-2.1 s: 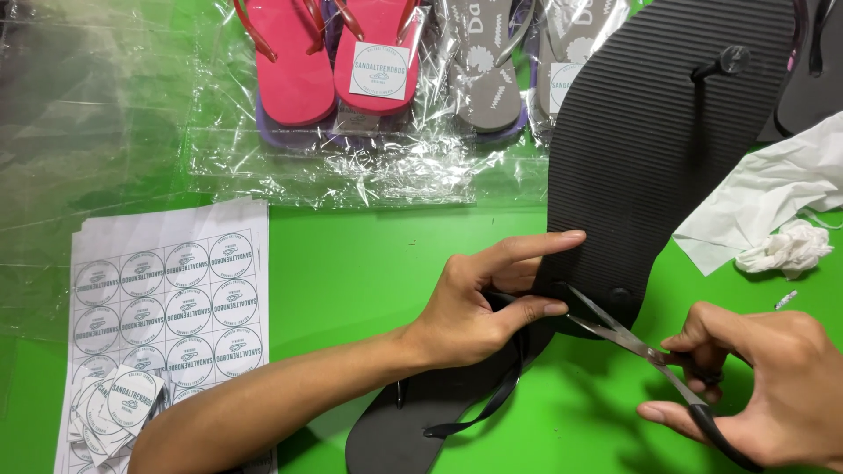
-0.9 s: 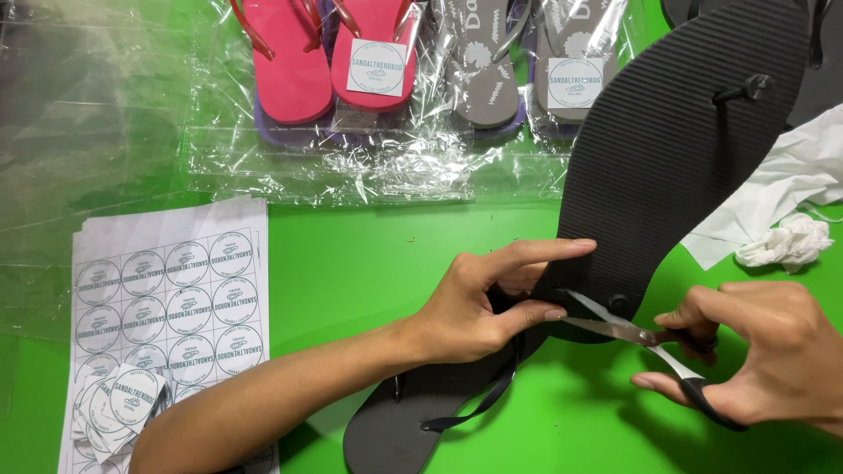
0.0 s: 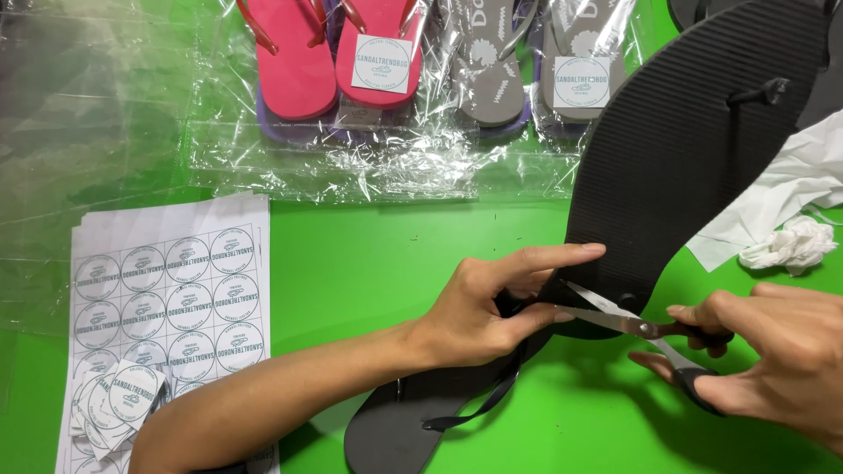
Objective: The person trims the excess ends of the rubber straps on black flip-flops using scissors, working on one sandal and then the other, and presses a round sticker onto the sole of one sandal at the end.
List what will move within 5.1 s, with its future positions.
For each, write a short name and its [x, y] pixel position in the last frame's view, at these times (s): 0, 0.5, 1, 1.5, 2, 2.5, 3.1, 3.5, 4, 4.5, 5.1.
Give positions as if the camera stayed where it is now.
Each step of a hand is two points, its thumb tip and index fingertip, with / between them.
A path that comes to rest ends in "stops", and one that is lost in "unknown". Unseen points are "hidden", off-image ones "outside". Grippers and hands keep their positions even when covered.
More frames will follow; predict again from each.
black-handled scissors: [647, 329] [657, 325] [666, 310] [682, 279] [674, 324] [666, 340] [673, 359] [683, 361] [714, 337] [684, 348] [708, 316]
black flip-flop: [668, 165] [639, 151] [613, 142] [628, 144] [649, 237] [629, 288] [626, 300] [627, 303] [620, 302] [619, 297] [628, 296]
left hand: [563, 308]/[593, 252] [564, 292]/[561, 209] [561, 286]/[560, 212] [560, 293]/[534, 180] [546, 277]/[541, 244] [548, 262]/[555, 248] [548, 261]/[554, 253] [548, 266]/[556, 257] [548, 264]/[556, 255] [543, 254]/[553, 249] [555, 275]/[554, 257]
right hand: [644, 368]/[688, 325] [659, 351]/[708, 308] [680, 330]/[714, 293] [679, 310]/[734, 256] [665, 366]/[706, 317] [655, 384]/[707, 344] [654, 413]/[695, 371] [696, 435]/[704, 378] [701, 393]/[711, 348] [672, 409]/[691, 361] [741, 339]/[756, 283]

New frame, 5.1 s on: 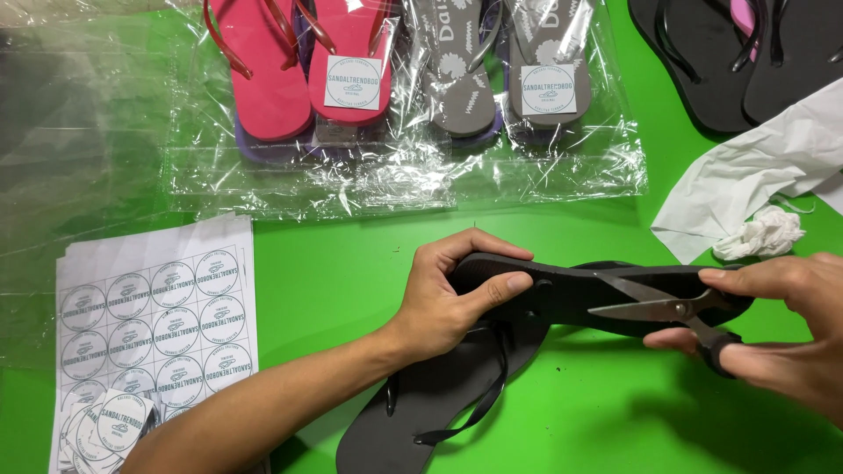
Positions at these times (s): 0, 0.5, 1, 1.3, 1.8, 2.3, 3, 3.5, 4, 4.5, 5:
black-handled scissors: [681, 309] [724, 293] [710, 310] [709, 288] [675, 301] [621, 299] [643, 329] [645, 326] [662, 316] [643, 330] [642, 331]
black flip-flop: [595, 295] [641, 256] [649, 231] [654, 232] [555, 271] [501, 237] [471, 238] [467, 237] [466, 237] [467, 249] [469, 252]
left hand: [525, 279]/[524, 261] [536, 350]/[547, 342] [577, 382]/[556, 386] [586, 376]/[553, 386] [558, 337]/[548, 295] [527, 280]/[519, 282] [515, 283]/[514, 271] [511, 281]/[512, 272] [513, 283]/[512, 273] [518, 296]/[495, 268] [523, 294]/[498, 271]
right hand: [714, 330]/[722, 274] [646, 331]/[682, 288] [607, 346]/[685, 365] [608, 327]/[689, 364] [606, 340]/[621, 289] [616, 341]/[624, 296] [638, 358]/[697, 348] [639, 353]/[688, 340] [634, 353]/[694, 319] [632, 360]/[692, 340] [635, 357]/[690, 342]

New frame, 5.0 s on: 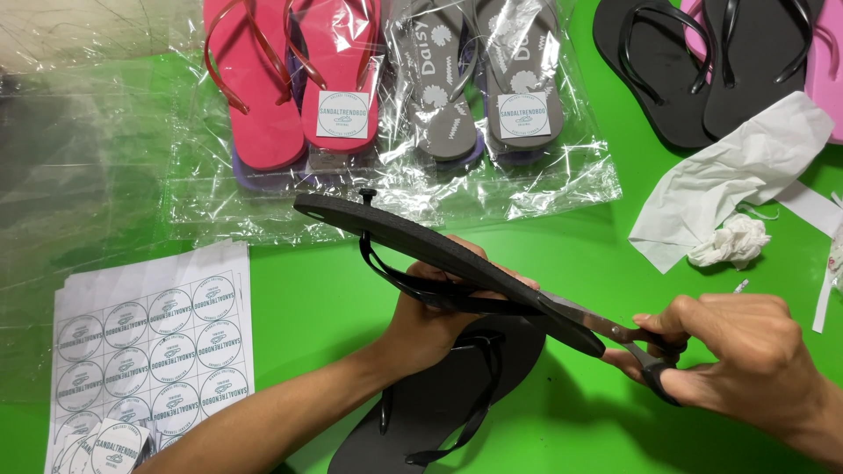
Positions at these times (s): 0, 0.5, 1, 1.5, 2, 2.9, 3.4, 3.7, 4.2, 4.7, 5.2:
black-handled scissors: [622, 334] [619, 333] [620, 331] [612, 339] [610, 337] [698, 300] [674, 311] [655, 305] [656, 308] [641, 287] [643, 317]
black flip-flop: [453, 265] [455, 266] [454, 265] [458, 279] [461, 277] [523, 297] [540, 298] [528, 288] [536, 296] [527, 296] [528, 292]
left hand: [504, 301]/[481, 281] [500, 304]/[478, 279] [499, 304]/[476, 282] [507, 308]/[490, 282] [511, 308]/[491, 284] [539, 346]/[543, 329] [549, 353]/[548, 340] [540, 336]/[542, 332] [546, 349]/[546, 339] [539, 346]/[542, 337] [541, 342]/[543, 335]
right hand: [618, 360]/[666, 343] [618, 354]/[669, 349] [617, 371]/[670, 340] [630, 360]/[650, 329] [623, 348]/[657, 344] [624, 347]/[644, 301] [608, 338]/[636, 299] [607, 339]/[623, 299] [601, 331]/[623, 295] [602, 314]/[619, 285] [598, 343]/[617, 310]

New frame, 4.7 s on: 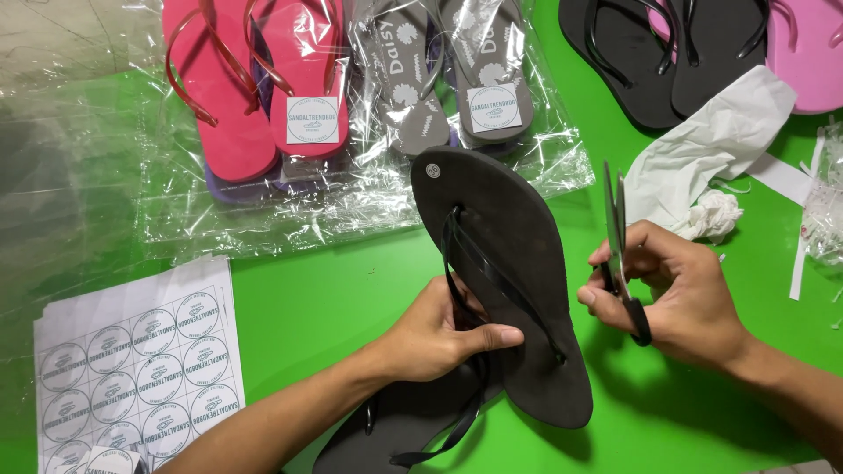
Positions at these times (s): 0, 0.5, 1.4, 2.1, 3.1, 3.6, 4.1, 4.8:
black-handled scissors: [619, 270] [622, 299] [639, 257] [666, 232] [648, 245] [626, 230] [690, 202] [670, 286]
black flip-flop: [507, 287] [508, 283] [511, 283] [522, 288] [531, 294] [510, 271] [614, 269] [621, 330]
left hand: [521, 336]/[525, 326] [523, 332]/[525, 325] [523, 332]/[529, 323] [533, 342]/[539, 327] [539, 345]/[536, 335] [513, 305]/[511, 282] [450, 261]/[487, 262] [470, 351]/[448, 341]
right hand: [583, 299]/[598, 269] [580, 328]/[597, 294] [585, 310]/[600, 270] [590, 280]/[612, 245] [594, 280]/[616, 249] [587, 292]/[600, 253] [661, 267]/[665, 224] [661, 317]/[651, 294]

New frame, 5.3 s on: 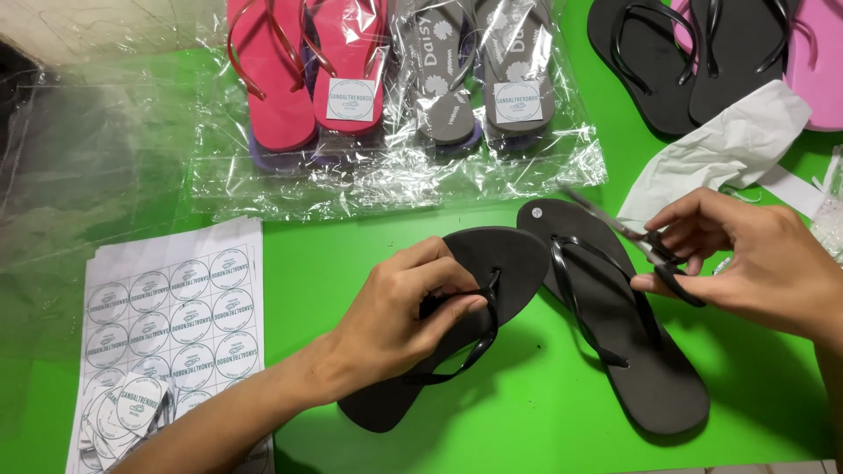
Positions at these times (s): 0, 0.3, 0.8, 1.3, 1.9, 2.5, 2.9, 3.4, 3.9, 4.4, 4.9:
black-handled scissors: [641, 242] [624, 247] [597, 306] [590, 322] [593, 312] stops
black flip-flop: [445, 329] [453, 320] [463, 320] [463, 323] [455, 321] [450, 319] [450, 319] [445, 318] [455, 324] stops
right hand: [644, 291]/[653, 234] [632, 305]/[633, 239] [600, 356]/[618, 288] [627, 321]/[618, 297] [604, 325]/[628, 292] [630, 303]/[627, 281] [633, 313]/[623, 277] [592, 321]/[624, 282] [638, 290]/[623, 282] [631, 292]/[618, 282] [638, 286]/[621, 283]

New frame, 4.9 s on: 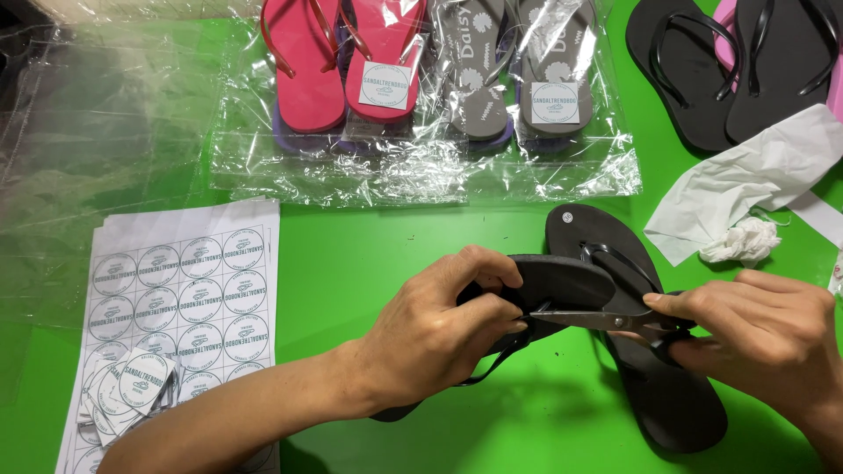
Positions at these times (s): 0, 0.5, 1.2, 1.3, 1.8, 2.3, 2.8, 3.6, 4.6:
black-handled scissors: [619, 321] [620, 317] [644, 274] [663, 253] [681, 252] [693, 253] [706, 246] [681, 257] [670, 289]
black flip-flop: [639, 332] [639, 332] [639, 332] [639, 332] [639, 332] [639, 332] [639, 332] [587, 347] [574, 348]
black flip-flop: [490, 329] [487, 325] [467, 327] [463, 326] [451, 344] stops
left hand: [521, 316]/[507, 313] [519, 309]/[503, 306] [502, 282]/[491, 275] [493, 270]/[489, 256] [484, 281]/[479, 276] [479, 289]/[463, 261] [465, 306]/[481, 252] [555, 324]/[589, 255] [455, 275]/[470, 251]
right hand: [673, 304]/[656, 300] [646, 323]/[663, 300] [640, 295]/[682, 263] [689, 282]/[688, 243] [667, 309]/[683, 255] [691, 305]/[679, 261] [734, 289]/[712, 267] [691, 300]/[698, 275] [690, 350]/[696, 303]

